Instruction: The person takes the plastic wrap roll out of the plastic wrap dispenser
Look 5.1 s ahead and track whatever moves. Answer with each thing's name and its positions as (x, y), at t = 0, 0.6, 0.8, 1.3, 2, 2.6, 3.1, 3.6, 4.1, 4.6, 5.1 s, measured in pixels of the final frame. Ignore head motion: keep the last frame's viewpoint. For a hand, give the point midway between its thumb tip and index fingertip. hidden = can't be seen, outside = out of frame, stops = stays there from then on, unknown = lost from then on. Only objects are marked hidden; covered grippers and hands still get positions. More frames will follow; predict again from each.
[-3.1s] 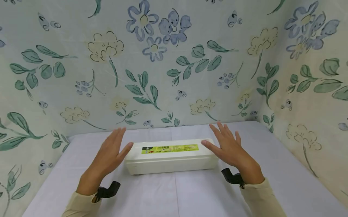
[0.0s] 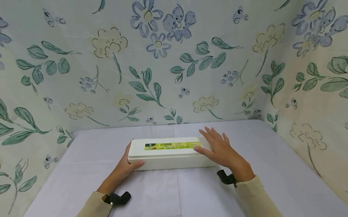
right hand: (200, 140) (197, 143) (196, 145) (193, 147) (188, 149) stops

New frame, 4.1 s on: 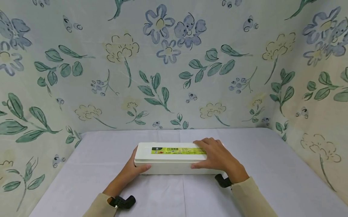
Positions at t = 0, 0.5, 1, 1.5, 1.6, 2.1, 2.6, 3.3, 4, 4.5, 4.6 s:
white dispenser lid with green label: (179, 151) (180, 151) (180, 151) (181, 150) (182, 149) (185, 147) (189, 144) (191, 143) (199, 142) (206, 142) (207, 142)
right hand: (195, 155) (195, 155) (195, 154) (196, 153) (197, 152) (201, 151) (205, 148) (206, 147) (214, 147) (220, 148) (222, 148)

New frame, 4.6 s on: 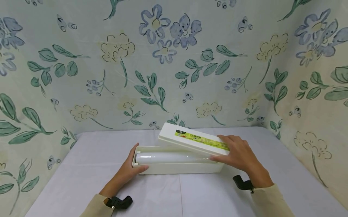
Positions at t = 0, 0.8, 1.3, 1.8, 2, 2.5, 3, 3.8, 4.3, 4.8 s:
white dispenser lid with green label: (203, 142) (214, 141) (220, 140) (225, 138) (228, 137) (233, 137) (239, 136) (248, 137) (254, 139) (259, 142)
right hand: (218, 147) (228, 147) (234, 146) (240, 145) (242, 145) (245, 144) (252, 144) (261, 145) (268, 147) (273, 150)

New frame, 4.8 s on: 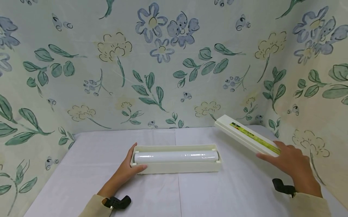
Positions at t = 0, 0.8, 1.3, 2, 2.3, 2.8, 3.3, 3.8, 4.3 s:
white dispenser lid with green label: (257, 141) (259, 145) (260, 147) (260, 148) (260, 148) (260, 149) (260, 149) stops
right hand: (271, 148) (274, 152) (275, 155) (274, 157) (274, 157) (275, 158) (275, 159) (274, 161) (273, 162)

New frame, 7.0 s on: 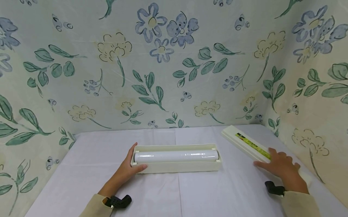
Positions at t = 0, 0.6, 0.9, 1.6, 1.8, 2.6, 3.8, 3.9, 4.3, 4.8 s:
right hand: (266, 158) (260, 154) (257, 152) (244, 148) (242, 148) (235, 145) (217, 149) (215, 150) (211, 152) (207, 154)

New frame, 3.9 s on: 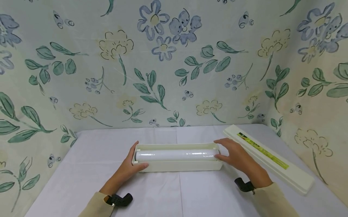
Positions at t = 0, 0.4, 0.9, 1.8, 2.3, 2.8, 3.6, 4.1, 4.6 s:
right hand: (217, 149) (212, 152) (208, 154) (200, 155) stops

